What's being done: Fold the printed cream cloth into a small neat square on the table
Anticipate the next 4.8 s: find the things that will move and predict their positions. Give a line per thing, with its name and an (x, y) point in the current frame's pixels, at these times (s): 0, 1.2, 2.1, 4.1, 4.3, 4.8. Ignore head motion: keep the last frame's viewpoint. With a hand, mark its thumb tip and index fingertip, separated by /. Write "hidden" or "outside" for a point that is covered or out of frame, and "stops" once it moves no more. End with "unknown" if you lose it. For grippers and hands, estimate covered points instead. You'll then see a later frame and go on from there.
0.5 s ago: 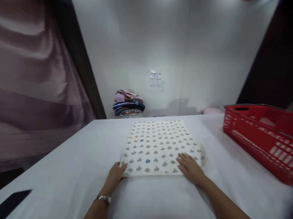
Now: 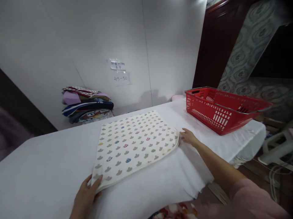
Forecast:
cream cloth with mushroom print: (133, 143) (134, 143) (137, 142) (145, 142) (139, 143) (137, 140)
right hand: (178, 132)/(180, 129) (175, 127)/(174, 132) (175, 130)/(174, 133) (177, 132)/(176, 133) (174, 130)/(174, 132) (174, 128)/(173, 133)

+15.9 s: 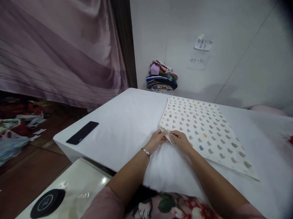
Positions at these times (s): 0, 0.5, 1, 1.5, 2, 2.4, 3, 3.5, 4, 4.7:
cream cloth with mushroom print: (201, 129) (199, 126) (200, 126) (200, 126) (200, 126) (200, 127) (201, 127) (200, 127) (197, 125) (195, 124)
left hand: (167, 131)/(167, 133) (166, 133)/(167, 132) (165, 134)/(167, 133) (167, 132)/(167, 133) (167, 134)/(167, 133) (167, 136)/(167, 134) (165, 135)/(166, 135) (164, 135)/(163, 137) (161, 136)/(161, 138) (162, 137)/(161, 139)
right hand: (171, 134)/(167, 134) (172, 134)/(169, 133) (171, 137)/(165, 134) (169, 136)/(165, 134) (170, 136)/(166, 134) (169, 137)/(165, 134) (170, 136)/(167, 135) (168, 135)/(166, 139) (172, 122)/(171, 123) (166, 116)/(165, 117)

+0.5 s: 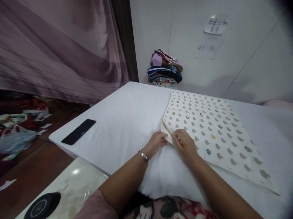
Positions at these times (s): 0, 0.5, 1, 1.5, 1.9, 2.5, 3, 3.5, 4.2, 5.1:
cream cloth with mushroom print: (208, 128) (209, 128) (209, 128) (209, 129) (210, 129) (211, 130) (209, 130) (205, 126) (203, 125) (201, 125)
left hand: (169, 135)/(170, 133) (168, 136)/(169, 134) (170, 134)/(170, 134) (170, 136)/(170, 135) (169, 138)/(169, 136) (168, 137)/(168, 136) (167, 136)/(165, 138) (163, 137)/(162, 139) (163, 138)/(163, 139) (162, 136)/(161, 139)
right hand: (175, 136)/(172, 134) (174, 140)/(167, 135) (172, 138)/(168, 136) (173, 138)/(168, 136) (172, 140)/(167, 136) (174, 138)/(169, 136) (171, 137)/(168, 141) (175, 121)/(174, 121) (169, 113)/(168, 114) (256, 153)/(259, 151)

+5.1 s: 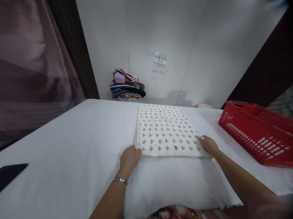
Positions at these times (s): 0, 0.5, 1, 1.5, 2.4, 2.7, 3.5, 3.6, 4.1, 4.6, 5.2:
cream cloth with mushroom print: (168, 130) (172, 132) (171, 132) (171, 132) (172, 132) (172, 132) (173, 131) (173, 130) (172, 129) (171, 129) (167, 132)
left hand: (138, 150)/(137, 154) (146, 160)/(146, 161) (148, 159)/(147, 162) (140, 139)/(141, 141) (141, 138)/(141, 137) (142, 138)/(142, 136) (141, 138)/(142, 138) stops
right hand: (200, 138)/(202, 137) (205, 141)/(206, 142) (144, 140)/(147, 141) (145, 140)/(146, 142) (145, 140)/(148, 143) (144, 140)/(146, 143) (155, 126)/(156, 123) (156, 127)/(157, 123) (148, 123)/(149, 120) (144, 124)/(143, 121) (176, 125)/(175, 122)

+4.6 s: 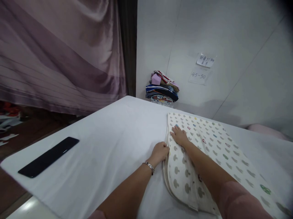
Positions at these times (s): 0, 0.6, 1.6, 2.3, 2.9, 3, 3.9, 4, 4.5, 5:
cream cloth with mushroom print: (210, 153) (201, 155) (199, 156) (211, 156) (210, 156) (210, 157) (211, 158) (211, 159) (211, 158) (209, 157)
left hand: (167, 149)/(168, 151) (166, 148)/(166, 151) (165, 148)/(164, 150) (172, 148)/(172, 150) (168, 148)/(165, 149) (167, 149)/(165, 149) (172, 152)/(172, 153) (173, 153)/(174, 155) (169, 151)/(167, 150) (170, 149)/(171, 149)
right hand: (171, 132)/(172, 128) (216, 148)/(214, 143) (225, 145)/(226, 142) (166, 139)/(170, 139) (172, 143)/(171, 140) (172, 144)/(170, 140) (171, 145)/(170, 144) (170, 145)/(171, 146) (174, 148)/(173, 147) (174, 148)/(173, 145)

